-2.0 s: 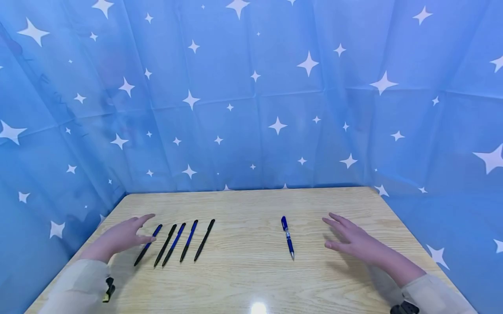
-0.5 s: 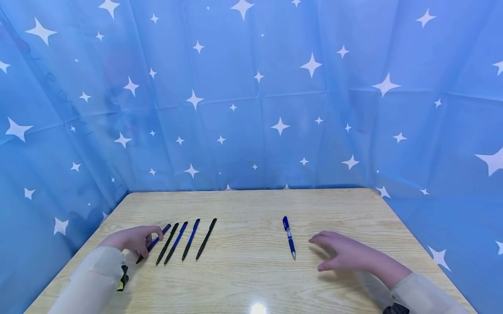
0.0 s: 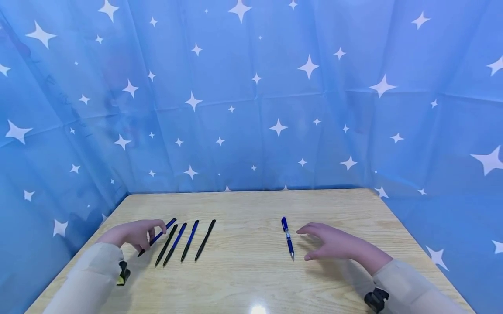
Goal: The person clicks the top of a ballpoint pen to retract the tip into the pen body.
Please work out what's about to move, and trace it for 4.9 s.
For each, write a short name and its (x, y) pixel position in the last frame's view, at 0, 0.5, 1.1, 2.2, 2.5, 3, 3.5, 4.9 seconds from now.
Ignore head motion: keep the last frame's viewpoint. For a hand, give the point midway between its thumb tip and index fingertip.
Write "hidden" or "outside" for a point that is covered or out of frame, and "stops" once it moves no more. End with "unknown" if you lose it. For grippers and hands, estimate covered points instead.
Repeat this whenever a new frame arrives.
blue ballpoint pen with black grip: (157, 237) (182, 230) (215, 220) (253, 214) (256, 212) (261, 212) (266, 211) (268, 209)
left hand: (161, 244) (186, 235) (220, 225) (255, 222) (260, 223) (270, 223) (275, 223) (277, 221)
right hand: (307, 245) (298, 233) (287, 222) (271, 205) (269, 202) (269, 193) (272, 191) (276, 189)

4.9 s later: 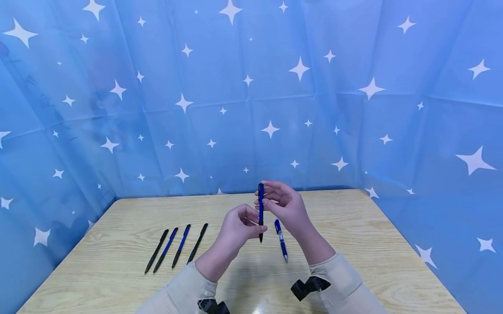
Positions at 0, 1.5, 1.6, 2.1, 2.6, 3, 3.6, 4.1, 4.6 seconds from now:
blue ballpoint pen with black grip: (261, 212) (211, 201) (203, 199) (171, 211) (153, 230) (144, 241) (138, 248) stops
left hand: (270, 223) (219, 207) (211, 206) (177, 218) (160, 236) (149, 246) (144, 255) (147, 253) (161, 247)
right hand: (268, 192) (282, 220) (284, 225) (289, 241) (297, 250) (301, 255) (301, 256) (298, 254) (289, 248)

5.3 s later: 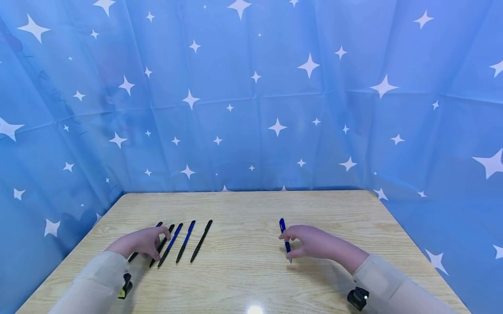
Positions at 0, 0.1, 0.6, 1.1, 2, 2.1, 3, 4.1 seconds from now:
black ballpoint pen: (162, 245) (162, 245) (159, 242) (177, 231) (219, 226) (224, 225) (257, 220) (271, 211)
left hand: (170, 251) (169, 251) (163, 246) (179, 235) (221, 230) (225, 230) (257, 225) (275, 222)
right hand: (289, 248) (289, 248) (288, 247) (288, 236) (281, 222) (280, 220) (274, 206) (277, 190)

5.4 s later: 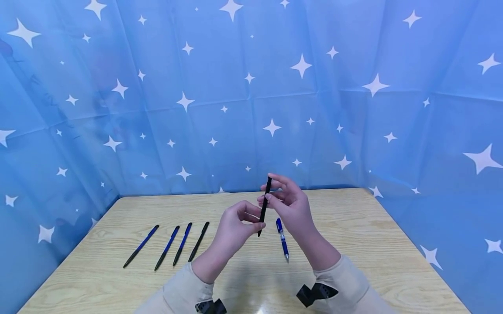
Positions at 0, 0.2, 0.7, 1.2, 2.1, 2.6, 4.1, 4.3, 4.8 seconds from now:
black ballpoint pen: (265, 206) (263, 205) (242, 205) (214, 211) (170, 224) (158, 239) (153, 245) stops
left hand: (269, 220) (267, 217) (245, 213) (218, 216) (175, 229) (163, 242) (173, 246) (177, 251) (177, 254)
right hand: (274, 185) (276, 185) (279, 200) (286, 210) (291, 233) (291, 237) (276, 251) (273, 252) (269, 255)

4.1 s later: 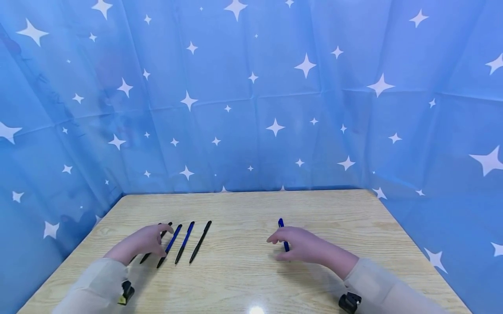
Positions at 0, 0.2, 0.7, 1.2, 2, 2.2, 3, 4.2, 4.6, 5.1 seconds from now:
blue ballpoint pen with black grip: (170, 246) (170, 246) (170, 245) (168, 245) (189, 236) (197, 236) (229, 223) (251, 215) stops
left hand: (175, 245) (179, 249) (179, 252) (174, 251) (191, 240) (197, 239) (231, 232) (258, 226) (260, 228) (262, 227)
right hand: (278, 251) (275, 252) (271, 255) (273, 253) (270, 242) (269, 241) (266, 220) (258, 199) stops

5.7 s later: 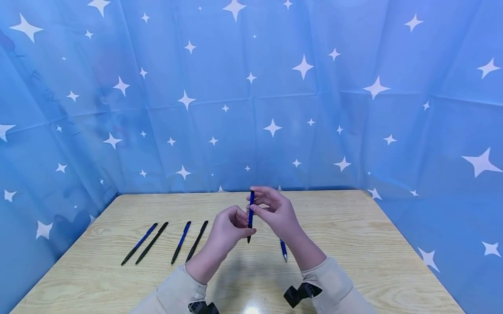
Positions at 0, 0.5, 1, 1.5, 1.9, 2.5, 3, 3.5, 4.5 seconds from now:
blue ballpoint pen with black grip: (251, 216) (251, 216) (240, 215) (224, 216) (213, 218) (188, 224) (172, 231) (168, 236) (168, 239)
left hand: (258, 226) (257, 228) (247, 226) (230, 224) (219, 224) (194, 229) (178, 234) (173, 240) (176, 238)
right hand: (257, 198) (259, 196) (266, 198) (274, 212) (279, 226) (289, 240) (295, 244) (296, 246) (289, 238)

